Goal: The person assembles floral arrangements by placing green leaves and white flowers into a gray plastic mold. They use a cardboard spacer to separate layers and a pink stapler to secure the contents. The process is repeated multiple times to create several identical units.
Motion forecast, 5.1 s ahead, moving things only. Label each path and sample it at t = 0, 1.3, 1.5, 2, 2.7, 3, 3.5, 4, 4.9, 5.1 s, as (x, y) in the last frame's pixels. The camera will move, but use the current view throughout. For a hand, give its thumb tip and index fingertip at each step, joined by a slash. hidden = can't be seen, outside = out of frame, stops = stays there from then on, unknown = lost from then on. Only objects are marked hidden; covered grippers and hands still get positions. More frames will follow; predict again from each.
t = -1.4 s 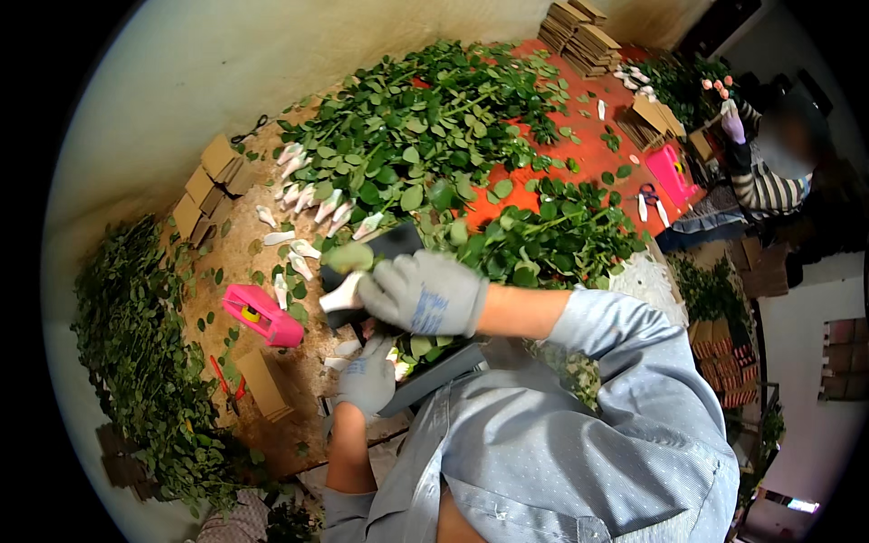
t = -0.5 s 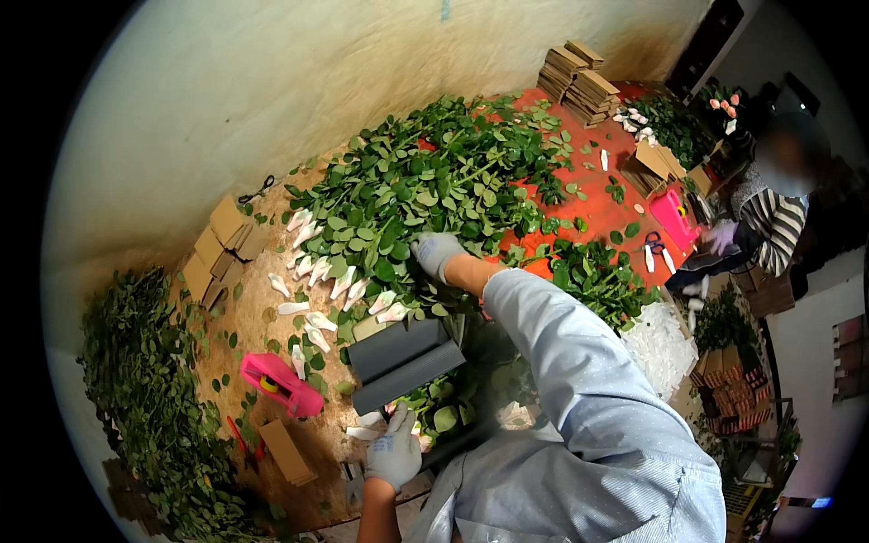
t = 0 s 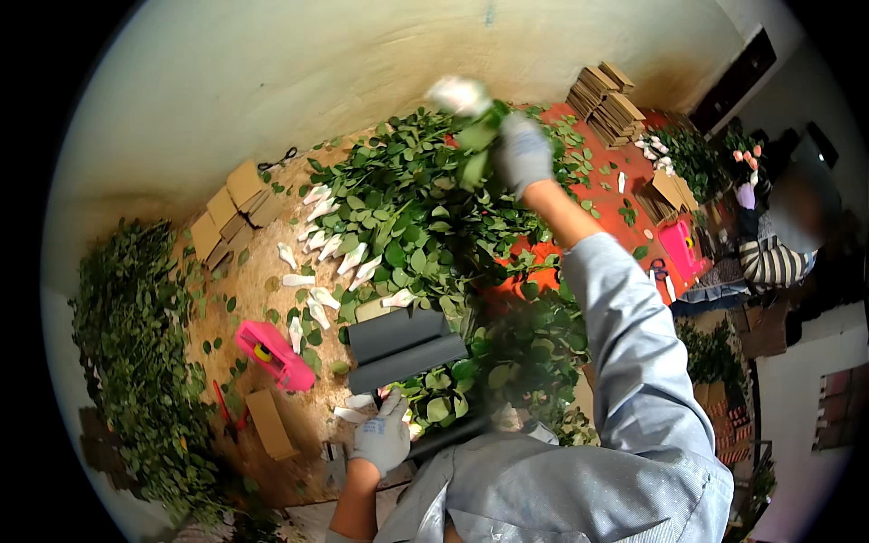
pink rose with leafy stem: (459, 95) (380, 351) (372, 390) (376, 374) (382, 371) (376, 381) stops
left hand: (404, 425)/(404, 402) (407, 421)/(397, 401) (399, 420)/(399, 407) (402, 417)/(406, 395) (397, 393)/(395, 392) (372, 380)/(370, 383) (363, 381)/(363, 387) (376, 399)/(365, 394) (398, 389)/(389, 385) (398, 387)/(389, 384)
right hand: (499, 140)/(500, 130) (413, 408)/(413, 399) (389, 391)/(394, 384) (403, 377)/(397, 366) (415, 365)/(409, 357) (401, 377)/(400, 372) (408, 376)/(402, 367) (415, 378)/(400, 366) (400, 386)/(399, 376) (400, 383)/(397, 373)

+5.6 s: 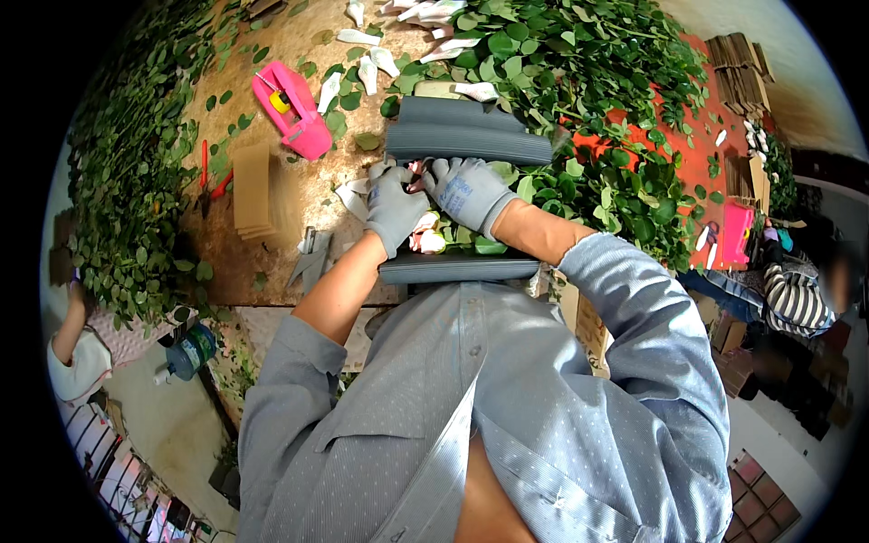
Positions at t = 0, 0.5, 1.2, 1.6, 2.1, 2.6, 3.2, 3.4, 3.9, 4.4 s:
left hand: (421, 195)/(417, 187) (407, 229)/(395, 211) (429, 281)/(425, 252) (392, 282)/(389, 252) (435, 283)/(434, 236) (432, 284)/(431, 237) (396, 256)/(391, 205) (398, 254)/(393, 203) (413, 236)/(407, 188) (381, 196)/(373, 155)
right hand: (441, 187)/(438, 173) (441, 226)/(439, 203) (434, 231)/(425, 212) (436, 236)/(424, 217) (433, 246)/(430, 211) (514, 111)/(530, 108) (511, 120)/(529, 125) (511, 131)/(527, 143) (509, 114)/(516, 119) (521, 60)/(519, 59)

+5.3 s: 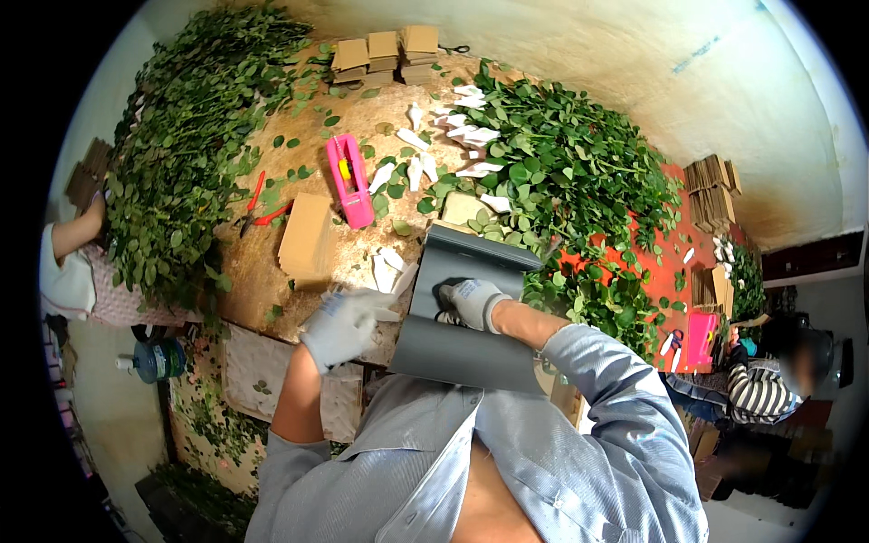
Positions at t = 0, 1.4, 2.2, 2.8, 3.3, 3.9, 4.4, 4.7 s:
dark gray corrugated sheet: (464, 312) (427, 296) (470, 328) (474, 323) (469, 322) (450, 313) (434, 311) (437, 308)
bunch of white bud sleeves: (391, 271) hidden (356, 366) (286, 375) hidden hidden hidden hidden
left hand: (371, 314)/(386, 302) (382, 247)/(389, 222) (357, 373)/(351, 365) (288, 371)/(277, 364) (439, 334)/(441, 319) (435, 331)/(437, 323) (373, 272)/(380, 244) (297, 218)/(299, 179)
right hand: (443, 315)/(447, 303) (421, 296)/(420, 281) (458, 306)/(462, 298) (464, 305)/(469, 293) (451, 303)/(452, 286) (437, 300)/(430, 288) (428, 301)/(431, 285) (427, 303)/(428, 285)

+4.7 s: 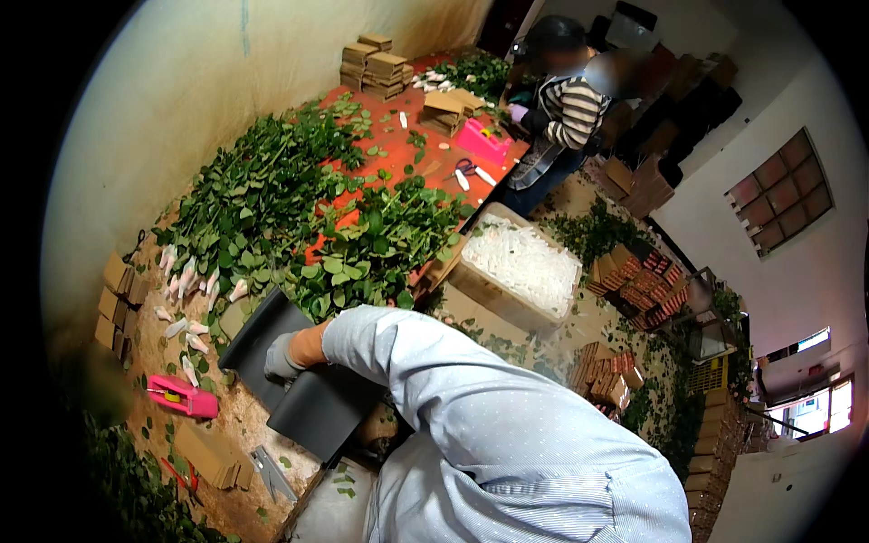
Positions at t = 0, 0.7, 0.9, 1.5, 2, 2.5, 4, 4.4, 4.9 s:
dark gray corrugated sheet: (301, 384) (300, 388) (304, 392) (307, 409) (312, 388) (317, 382) (300, 371) (306, 370) (307, 373)
left hand: (135, 447)/(120, 432) (143, 434)/(125, 414) (139, 420)/(120, 400) (124, 387)/(91, 360) unknown
right hand: (289, 392)/(279, 382) (291, 399)/(279, 386) (292, 400)/(282, 384) (295, 405)/(286, 393) (295, 388)/(286, 371) (293, 381)/(285, 366) (298, 381)/(292, 378) (306, 389)/(299, 377) (306, 392)/(300, 379)

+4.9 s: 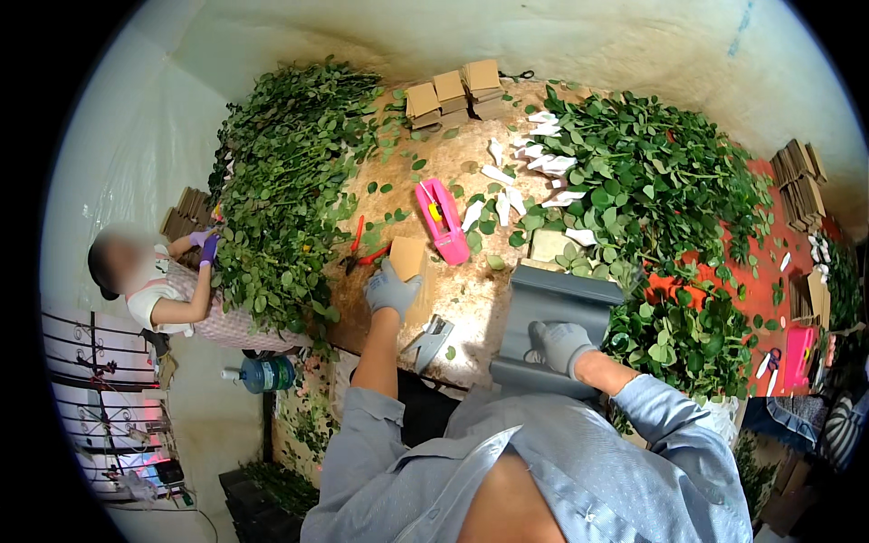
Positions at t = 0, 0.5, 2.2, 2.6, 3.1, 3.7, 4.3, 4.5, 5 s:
dark gray corrugated sheet: (550, 342) (548, 339) (555, 335) (553, 335) (557, 349) (559, 333) stops
brown cardboard spacer: (406, 263) (381, 253) (536, 320) (533, 321) (533, 336) (532, 330) (538, 322) stops
pink rose with leafy stem: hidden hidden hidden hidden hidden (550, 130) (600, 107) (550, 229) (540, 313)
white bud sleeve: hidden hidden hidden hidden hidden (542, 134) (587, 110) (536, 234) (533, 312)
left hand: (418, 279)/(384, 259) (406, 272)/(374, 249) (518, 368)/(520, 360) (516, 369)/(518, 357) (512, 372)/(517, 366) (505, 381)/(518, 367) (515, 370)/(520, 364) (516, 370)/(520, 362) (517, 369)/(526, 358)
right hand: (532, 351)/(540, 337) (526, 355)/(535, 335) (541, 329)/(553, 333) (536, 327)/(533, 311) (537, 295)/(539, 283) (607, 177)/(605, 164) (684, 121)/(684, 108) (642, 221)/(649, 214) (600, 346)/(599, 339)

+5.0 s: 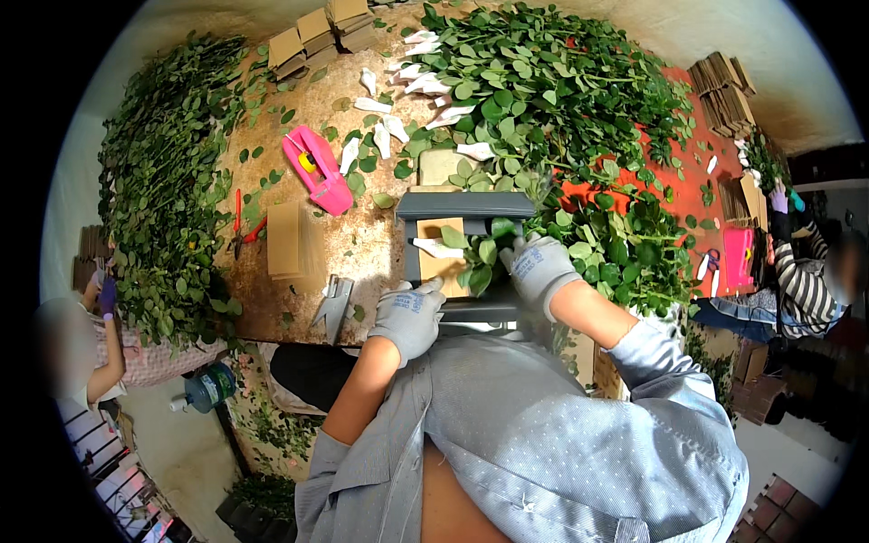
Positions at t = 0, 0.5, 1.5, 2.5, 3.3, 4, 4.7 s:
pink rose with leafy stem: (441, 248) (428, 277) (433, 295) stops
white bud sleeve: (436, 247) (423, 280) hidden (366, 277) (366, 277) (366, 277) hidden
rose with white bud sleeve: hidden hidden hidden (427, 47) (398, 146) (434, 265) (431, 273)
left hand: (431, 315)/(439, 300) (431, 322)/(438, 302) (383, 310)/(379, 291) (434, 324)/(444, 305) (436, 317)/(446, 298) (433, 314)/(443, 302) (414, 283)/(415, 263)
right hand: (519, 271)/(516, 263) (459, 280)/(450, 268) (460, 292)/(446, 284) (497, 65)/(495, 53) (548, 160)/(547, 150) (497, 265)/(491, 250) (456, 277)/(447, 260)

